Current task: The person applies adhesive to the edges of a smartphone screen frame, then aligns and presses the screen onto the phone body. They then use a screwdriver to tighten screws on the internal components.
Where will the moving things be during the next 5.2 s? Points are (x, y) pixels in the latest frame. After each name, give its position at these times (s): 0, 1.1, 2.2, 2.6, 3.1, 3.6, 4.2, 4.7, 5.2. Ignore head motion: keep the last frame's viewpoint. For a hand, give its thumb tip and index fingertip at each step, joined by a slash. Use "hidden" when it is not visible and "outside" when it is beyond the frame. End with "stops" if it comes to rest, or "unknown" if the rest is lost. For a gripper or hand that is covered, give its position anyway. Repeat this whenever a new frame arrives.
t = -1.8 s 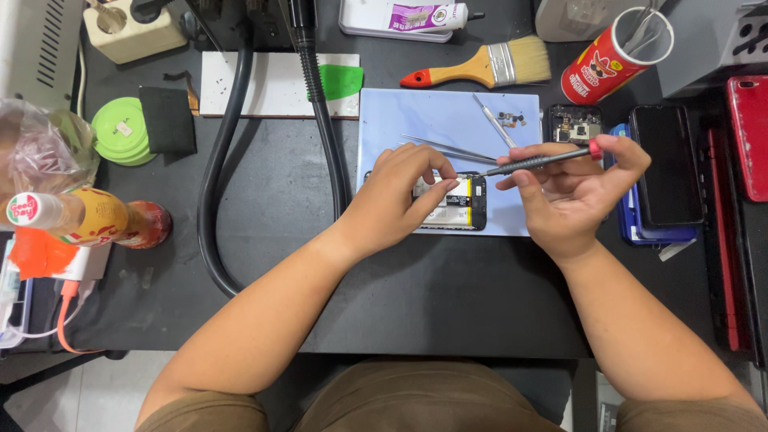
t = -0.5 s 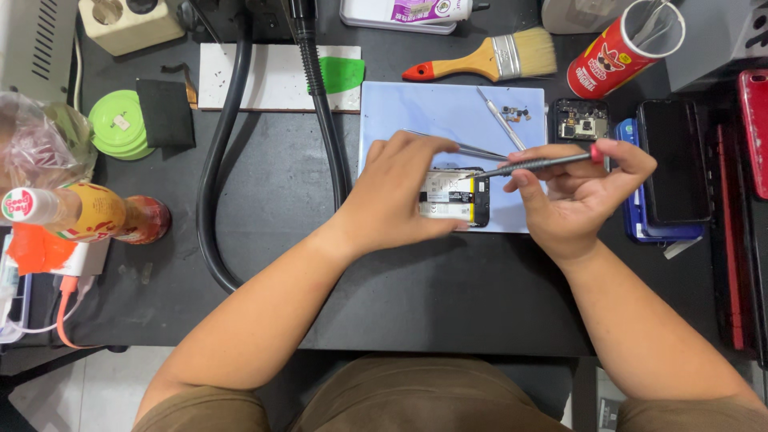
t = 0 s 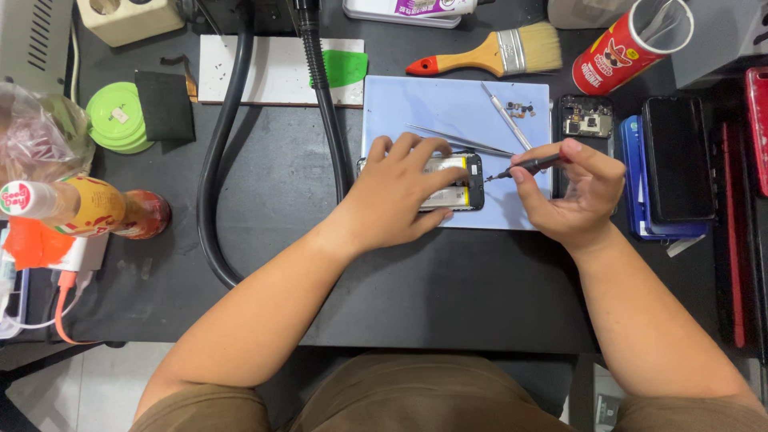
black precision screwdriver with red cap: (533, 166) (509, 166) (504, 168) (498, 174) (504, 171) (508, 167) (517, 166) (500, 173) (487, 162)
left hand: (444, 215)/(461, 175) (445, 217)/(468, 197) (443, 217)/(466, 199) (442, 218)/(465, 200) (444, 218)/(468, 200) (442, 219)/(466, 199) (460, 194)/(453, 185) (457, 196)/(459, 184) (449, 186)/(449, 177)
right hand: (514, 168)/(566, 147) (513, 173)/(538, 145) (509, 181)/(532, 156) (501, 188)/(520, 162) (498, 185)/(519, 153) (499, 181)/(527, 143) (494, 183)/(555, 149) (487, 199)/(568, 163) (510, 429)/outside

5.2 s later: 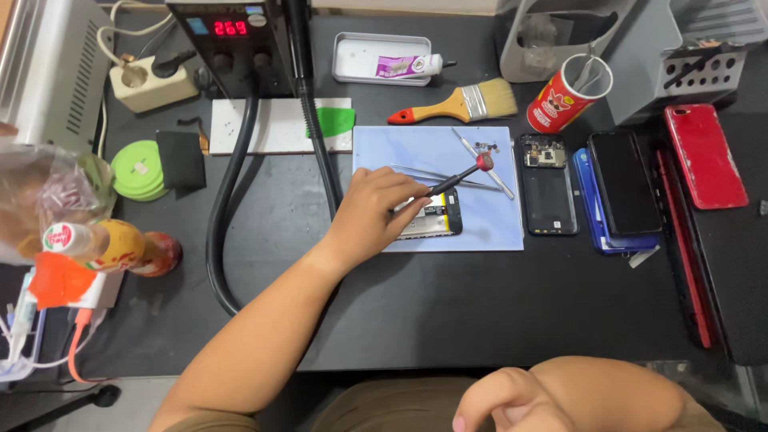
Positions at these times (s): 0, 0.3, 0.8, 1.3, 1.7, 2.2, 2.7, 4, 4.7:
black precision screwdriver with red cap: (454, 181) (451, 181) (445, 171) (460, 177) (471, 170) (471, 177) stops
right hand: (497, 415)/(524, 422) outside (462, 238)/(499, 210) (442, 196)/(485, 146) (452, 186)/(507, 136) (451, 191)/(504, 147) stops

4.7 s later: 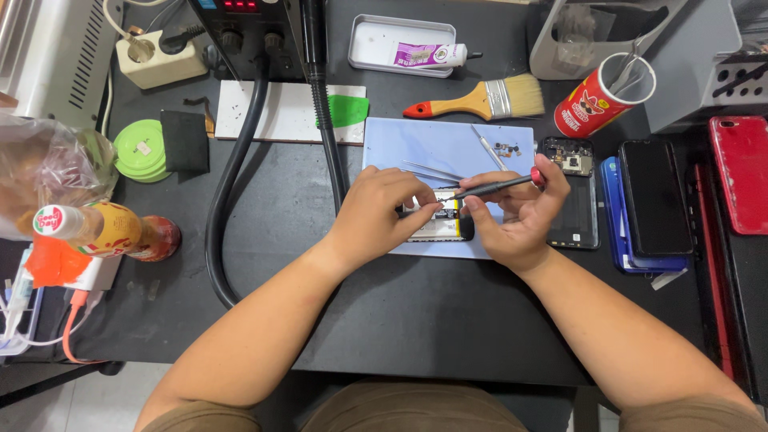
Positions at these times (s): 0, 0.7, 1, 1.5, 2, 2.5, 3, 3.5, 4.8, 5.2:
black precision screwdriver with red cap: (490, 187) (488, 188) (499, 179) (507, 181) (491, 182) (483, 187) (479, 193) (476, 192) (523, 163) (518, 151)
opened smartphone body with exposed battery: (422, 217) (422, 217) (420, 213) (417, 207) (415, 206) (414, 210) (415, 207) (415, 207) (409, 217) (408, 210)
left hand: (437, 209)/(426, 207) (437, 210)/(426, 208) (437, 245)/(433, 180) (433, 238)/(431, 181) (437, 240)/(438, 182) (424, 201)/(429, 187) (437, 238)/(420, 181) (435, 239)/(417, 183) (435, 234)/(409, 182) (431, 232)/(424, 181)
right hand: (472, 201)/(534, 159) (469, 202)/(530, 158) (482, 190)/(545, 148) (491, 184)/(538, 147) (475, 184)/(513, 149) (465, 193)/(491, 157) (478, 195)/(493, 169) (479, 197)/(490, 167) (514, 172)/(570, 139) (511, 168)/(565, 130)

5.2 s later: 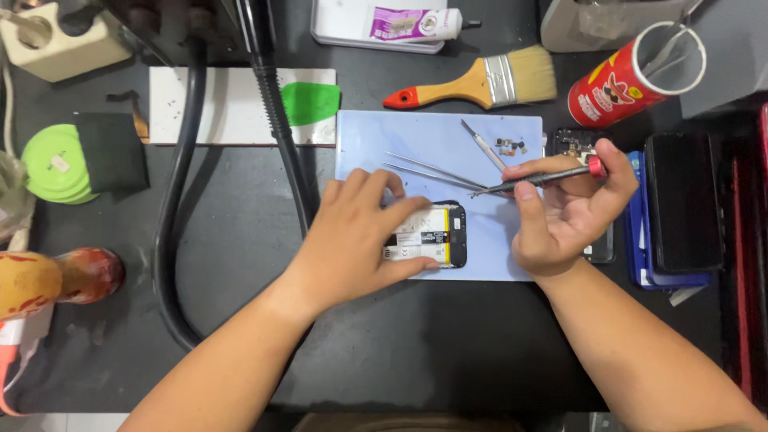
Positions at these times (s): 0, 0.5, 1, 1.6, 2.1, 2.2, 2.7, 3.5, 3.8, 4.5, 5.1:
black precision screwdriver with red cap: (538, 179) (538, 195) (553, 212) (566, 210) (499, 198) (492, 194) (462, 191) (453, 215) stops
opened smartphone body with exposed battery: (401, 234) (405, 238) (410, 240) (410, 240) (410, 240) (410, 240) (410, 240) (410, 237) (413, 235) (455, 178) (544, 132)
black phone screen with gold lettering: hidden hidden hidden hidden hidden hidden hidden hidden hidden (414, 218) (453, 206)
left hand: (428, 265)/(421, 204) (433, 243)/(401, 184) (417, 210)/(355, 169) (423, 221)/(381, 173) (415, 215)/(410, 180) (417, 216)/(411, 184) (419, 222)/(411, 185) (402, 198)/(396, 175) (398, 192)/(390, 168) (383, 190)/(372, 138) (399, 208)/(392, 166)
right hand: (524, 185)/(598, 149) (518, 194)/(584, 158) (516, 197)/(577, 161) (512, 191)/(581, 170) (489, 177)/(507, 170) (483, 173)/(495, 162) (468, 171)/(468, 164) (430, 280)/(430, 206) (432, 283)/(426, 210) (450, 238)/(480, 164) (501, 191)/(575, 135)

